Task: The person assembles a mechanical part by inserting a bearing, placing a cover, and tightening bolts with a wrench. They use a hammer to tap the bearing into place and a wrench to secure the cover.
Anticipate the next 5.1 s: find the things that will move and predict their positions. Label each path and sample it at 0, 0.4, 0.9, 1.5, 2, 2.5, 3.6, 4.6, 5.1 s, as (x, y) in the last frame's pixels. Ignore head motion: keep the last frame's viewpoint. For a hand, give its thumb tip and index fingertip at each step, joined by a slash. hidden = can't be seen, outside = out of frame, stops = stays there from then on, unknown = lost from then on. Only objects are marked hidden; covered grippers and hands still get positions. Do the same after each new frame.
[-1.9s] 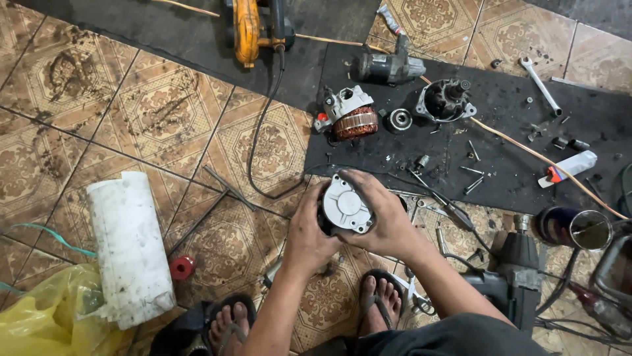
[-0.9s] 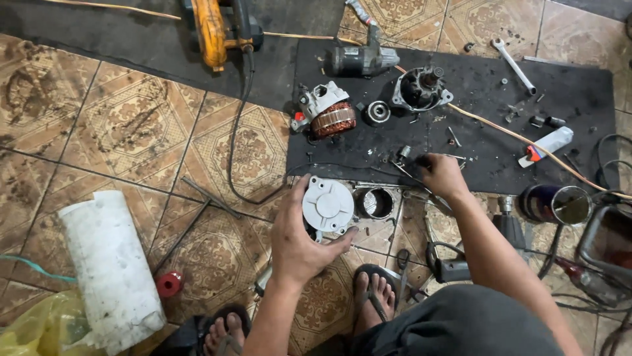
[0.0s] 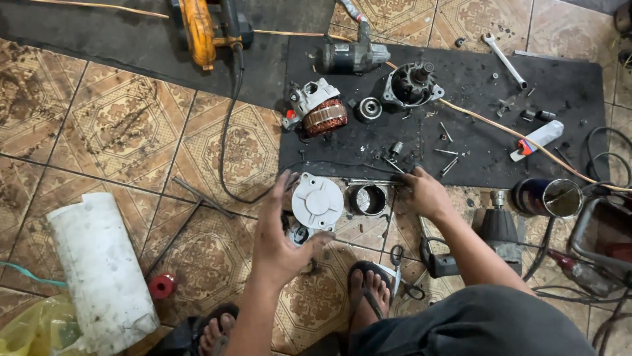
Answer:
left hand: (336, 238)/(285, 174) (326, 232)/(277, 175) (298, 222)/(269, 179) (290, 215)/(266, 181) (277, 207)/(268, 182) (339, 235)/(287, 171) (337, 231)/(295, 172) (340, 228)/(298, 174) (340, 229)/(298, 176)
right hand: (405, 194)/(403, 182) (394, 189)/(396, 184) (402, 214)/(405, 202) (396, 222)/(395, 214) (386, 204)/(389, 193) (372, 162)/(378, 150) (315, 177)/(314, 166) (308, 184)/(328, 179) (307, 183)/(329, 177)

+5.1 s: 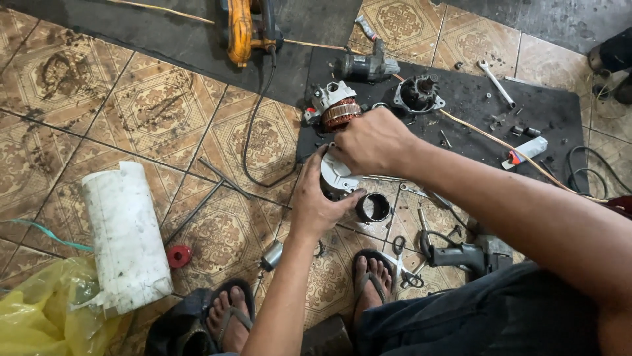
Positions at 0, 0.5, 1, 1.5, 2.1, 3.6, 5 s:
dark cloth rag: (180, 324) (180, 324) (180, 324) (180, 324) (180, 324) (180, 324) (176, 344)
left hand: (363, 197)/(329, 150) (359, 210)/(328, 145) (337, 207)/(315, 155) (343, 207)/(318, 158) (336, 207)/(309, 158) (334, 206)/(305, 160) (188, 315)/(178, 323)
right hand: (339, 154)/(356, 153) (367, 149)/(360, 147) (359, 182)/(359, 172) (350, 185)/(352, 179) (342, 180)/(360, 177) (343, 186)/(354, 178) (365, 185)/(363, 176)

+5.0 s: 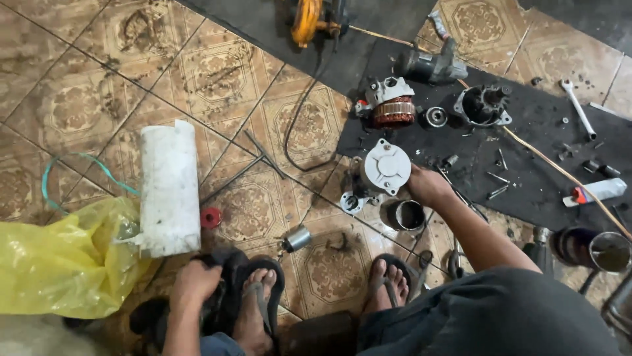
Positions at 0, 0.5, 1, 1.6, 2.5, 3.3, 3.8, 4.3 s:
dark cloth rag: (202, 292) (196, 266) (193, 260) (242, 244) (247, 247) (257, 248) (256, 243) (260, 249)
long steel through bolt: hidden hidden (463, 165) (398, 194) (286, 244) (300, 235) (293, 248) (302, 220)
left hand: (217, 270)/(207, 274) (163, 244)/(159, 246) (151, 220)/(158, 222) (283, 218)/(291, 211) (261, 207)/(260, 208) (303, 222)/(303, 226) (264, 209)/(266, 213) (300, 240)/(303, 235)
right hand: (406, 186)/(406, 176) (398, 187)/(402, 177) (480, 162)/(487, 154) (294, 214)/(301, 208) (295, 255)/(300, 250) (312, 244)/(313, 237) (296, 264)/(305, 265) (312, 246)/(307, 237)

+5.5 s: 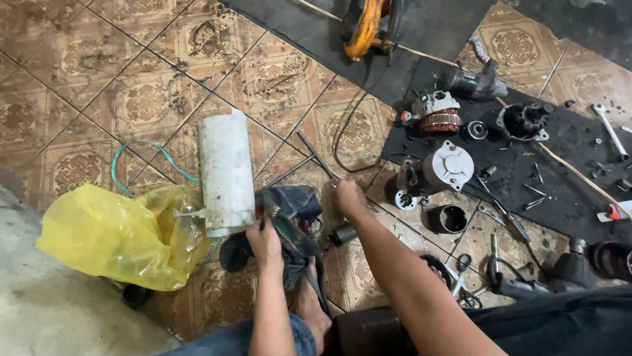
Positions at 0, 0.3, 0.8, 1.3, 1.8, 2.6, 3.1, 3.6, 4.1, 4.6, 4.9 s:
starter motor with round silver end cover: (443, 169) (443, 169) (443, 169) (443, 169) (443, 169) (446, 170) (447, 166) (431, 174) (423, 175) stops
dark cloth rag: (281, 227) (283, 232) (275, 238) (265, 241) (350, 221) stops
long steel through bolt: hidden hidden (302, 216) (372, 199) (482, 171) (489, 164) (497, 158) (456, 184) hidden hidden hidden
left hand: (270, 214)/(280, 214) (275, 212)/(283, 214) (294, 217)/(301, 218) (225, 215)/(202, 224) (427, 182)/(426, 169) (457, 192)/(457, 188) (455, 184)/(459, 179) (416, 189)/(418, 156) (426, 204)/(418, 155) (426, 207)/(416, 154) (418, 210)/(412, 158)
right hand: (338, 193)/(341, 196) (343, 202)/(347, 204) (304, 234)/(308, 227) (449, 238)/(454, 225) (493, 159)/(513, 162) (492, 176)/(505, 178) (497, 168)/(510, 167) (463, 197)/(472, 194) (454, 198)/(459, 192) (443, 202)/(466, 198) (447, 201)/(470, 200)

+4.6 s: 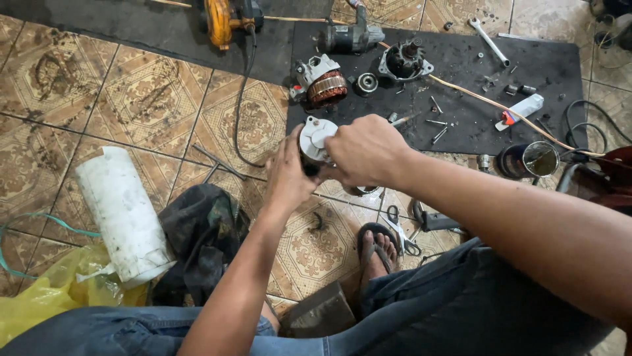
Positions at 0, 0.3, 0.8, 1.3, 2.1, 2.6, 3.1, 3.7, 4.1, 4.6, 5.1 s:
starter motor with round silver end cover: (317, 144) (320, 141) (323, 145) (324, 147) (322, 148) (325, 148) (326, 149) (327, 149) (325, 149) (327, 151) (322, 158)
left hand: (328, 175)/(302, 125) (323, 181)/(303, 129) (319, 176)/(304, 141) (330, 179)/(305, 134) (331, 180)/(307, 134) (328, 179)/(309, 135) (328, 179)/(311, 138) (329, 179)/(311, 139) (329, 179)/(310, 139) (328, 180)/(311, 141) (296, 128)/(300, 105)
right hand: (330, 170)/(353, 158) (334, 168)/(357, 159) (348, 170)/(359, 163) (352, 162)/(351, 161) (343, 179)/(360, 167) (346, 170)/(365, 169) (344, 171)/(360, 166) (346, 173)/(362, 168) (343, 171)/(364, 170) (349, 174)/(361, 168) (313, 83)/(324, 97)

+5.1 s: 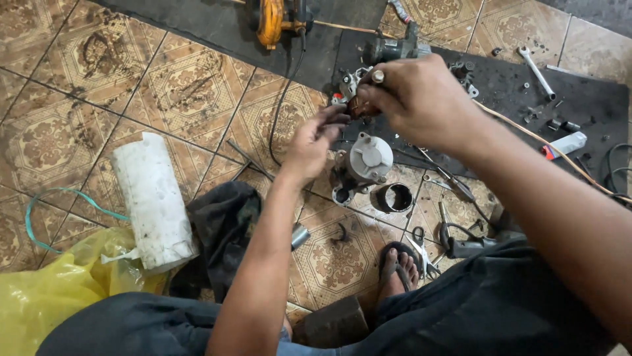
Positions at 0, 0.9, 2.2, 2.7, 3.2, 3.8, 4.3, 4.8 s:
long steel through bolt: (369, 91) (369, 119) hidden hidden hidden hidden hidden hidden
left hand: (336, 131)/(342, 108) (340, 150)/(357, 137) (336, 153)/(352, 145) (337, 154)/(354, 144) (340, 153)/(357, 144) (336, 156)/(351, 148) stops
right hand: (368, 89)/(377, 103) (362, 133)/(372, 121) (355, 137)/(372, 122) (360, 131)/(384, 134) (358, 130)/(385, 133) (359, 135)/(384, 135) (367, 129)/(383, 132) (366, 133)/(385, 135)

